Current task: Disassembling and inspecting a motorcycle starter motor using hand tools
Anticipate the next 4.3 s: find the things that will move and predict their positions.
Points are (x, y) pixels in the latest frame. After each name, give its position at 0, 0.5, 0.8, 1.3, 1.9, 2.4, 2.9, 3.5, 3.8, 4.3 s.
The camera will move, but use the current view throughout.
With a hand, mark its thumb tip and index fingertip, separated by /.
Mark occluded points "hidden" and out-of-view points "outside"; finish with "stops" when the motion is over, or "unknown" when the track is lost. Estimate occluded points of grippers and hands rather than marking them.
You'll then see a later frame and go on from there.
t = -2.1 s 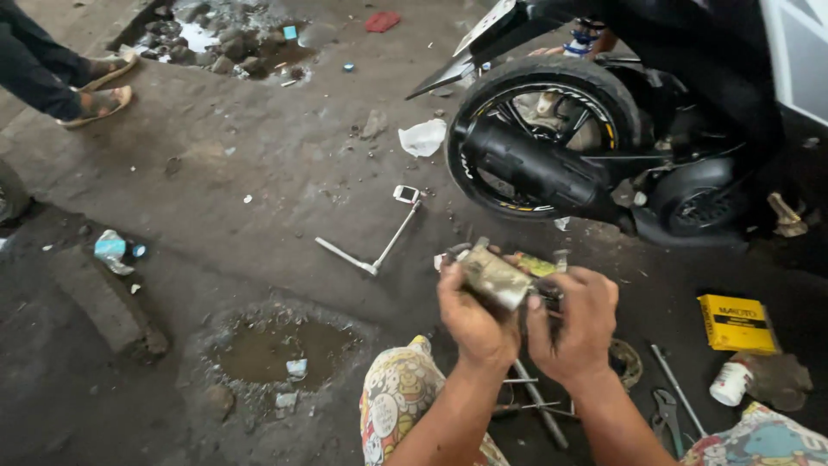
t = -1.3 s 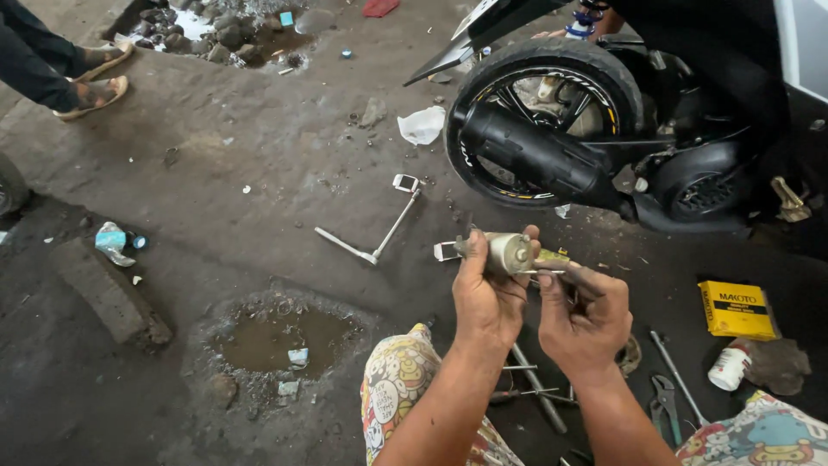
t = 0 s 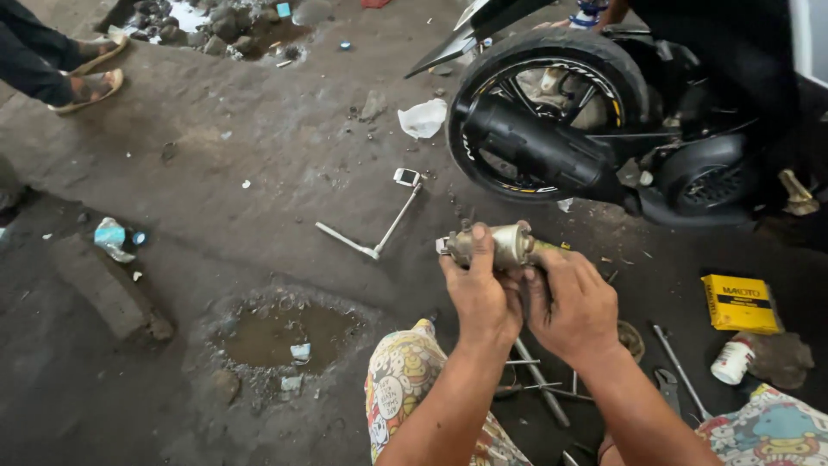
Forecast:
cylindrical metal starter motor: (497, 246) (481, 245) (488, 249) (508, 250) (501, 256) (507, 262) (506, 267) (520, 272) stops
left hand: (479, 224)/(463, 237) (476, 227)/(451, 238) (485, 227)/(457, 237) (500, 233)/(481, 234) (472, 226)/(470, 238) (473, 219)/(481, 236) (471, 228)/(478, 245) (468, 238)/(489, 247) (463, 238)/(479, 247) (464, 234)/(483, 240)
right hand: (530, 270)/(535, 255) (551, 272)/(547, 259) (526, 275)/(537, 253) (554, 258)/(554, 251) (531, 287)/(545, 248) (538, 289)/(550, 285) (547, 298)/(559, 298) (533, 302)/(573, 302) (540, 312)/(564, 287) (555, 310)/(556, 294)

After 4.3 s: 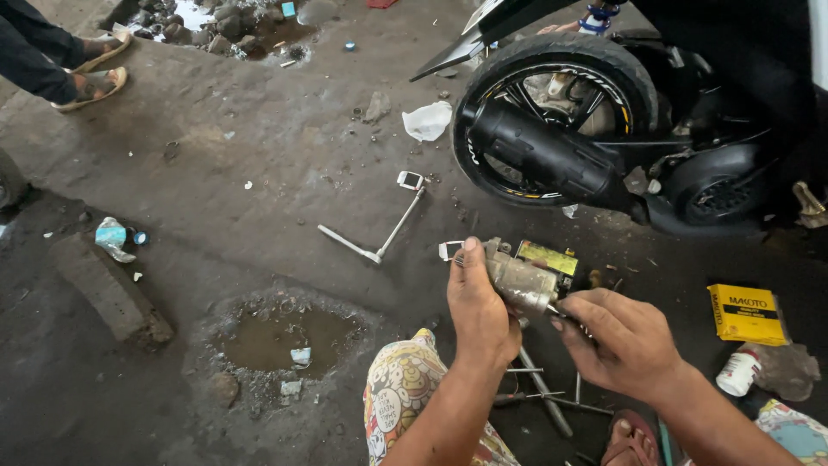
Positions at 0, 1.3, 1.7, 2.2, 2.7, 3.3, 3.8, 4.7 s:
cylindrical metal starter motor: (521, 281) (522, 279) (522, 283) (537, 288) (541, 290) (538, 287) (535, 285) (514, 274)
left hand: (472, 242)/(490, 248) (472, 242)/(491, 250) (475, 243)/(494, 251) (482, 248)/(514, 255) (488, 249)/(528, 255) (484, 250)/(516, 256) (487, 254)/(503, 263) (477, 258)/(475, 257)
right hand: (564, 323)/(566, 305) (558, 314)/(561, 300) (560, 321)/(561, 306) (572, 322)/(572, 310) (572, 332)/(579, 314) (568, 331)/(582, 296) (594, 313)/(595, 298) (564, 283)/(566, 307)

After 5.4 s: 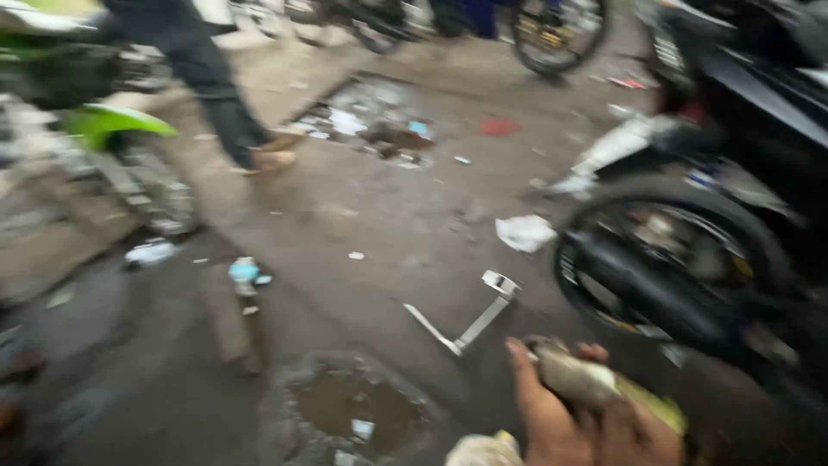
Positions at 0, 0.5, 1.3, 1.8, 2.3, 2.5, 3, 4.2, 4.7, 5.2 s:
cylindrical metal starter motor: (572, 375) (571, 366) (583, 385) (568, 379) (573, 388) (568, 388) (575, 391) (564, 381) (548, 369) (564, 372)
left hand: (508, 348)/(559, 349) (515, 329)/(563, 347) (538, 339)/(563, 353) (526, 338)/(552, 348) (529, 343)/(558, 354) (522, 341)/(554, 351) (529, 346)/(560, 355) (520, 337)/(549, 347) (505, 335)/(532, 341) (521, 337)/(547, 340)

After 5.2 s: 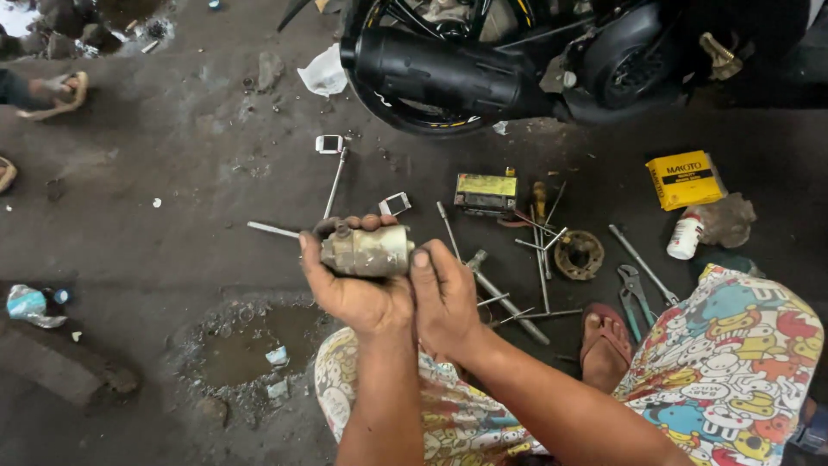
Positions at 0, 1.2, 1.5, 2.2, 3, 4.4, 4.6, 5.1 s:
cylindrical metal starter motor: (366, 251) (348, 257) (358, 256) (378, 244) (392, 267) (444, 230) (439, 234) (399, 248)
small chrome three-way socket wrench: (543, 246) (543, 246) (543, 246) (543, 246) (548, 254) (546, 327) (528, 328) (571, 285)
left hand: (301, 244)/(330, 230) (287, 247)/(320, 234) (294, 249)/(325, 234) (317, 235)/(365, 217) (364, 249)/(382, 244) (420, 193)/(420, 197) (420, 197)/(414, 201) (364, 210)/(387, 216)
right hand: (425, 258)/(412, 276) (406, 267)/(394, 289) (412, 266)/(398, 279) (421, 258)/(423, 290) (535, 266)/(534, 266) (524, 312)/(522, 283) (514, 306)/(510, 276) (562, 293)/(569, 284)

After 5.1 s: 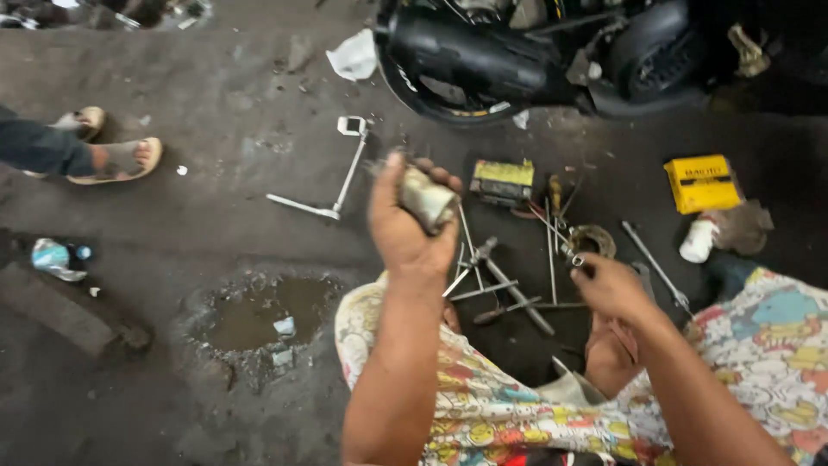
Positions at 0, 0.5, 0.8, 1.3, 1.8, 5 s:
cylindrical metal starter motor: (422, 195) (405, 197) (407, 199) (432, 182) (420, 189) hidden
small chrome three-way socket wrench: (578, 263) (567, 289) (540, 342) (533, 317) (551, 332) hidden
left hand: (392, 156)/(413, 164) (369, 159)/(395, 162) (381, 162)/(404, 171) (416, 151)/(426, 159) (404, 161)/(408, 164) unknown
right hand: (568, 272)/(576, 266) (567, 304)/(575, 302) (537, 335)/(542, 331) (538, 311)/(545, 312) (552, 301)/(559, 306) unknown

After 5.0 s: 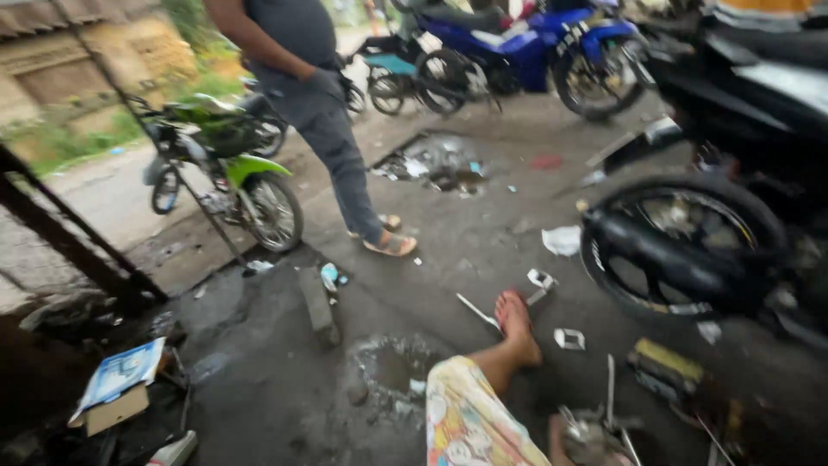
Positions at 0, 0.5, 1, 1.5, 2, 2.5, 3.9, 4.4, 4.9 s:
cylindrical metal starter motor: hidden outside outside (565, 437) (580, 289) (576, 292) (569, 306) (554, 305) (584, 327)
green-handled slip-joint pliers: outside outside outside outside outside outside hidden (767, 415) (621, 377)

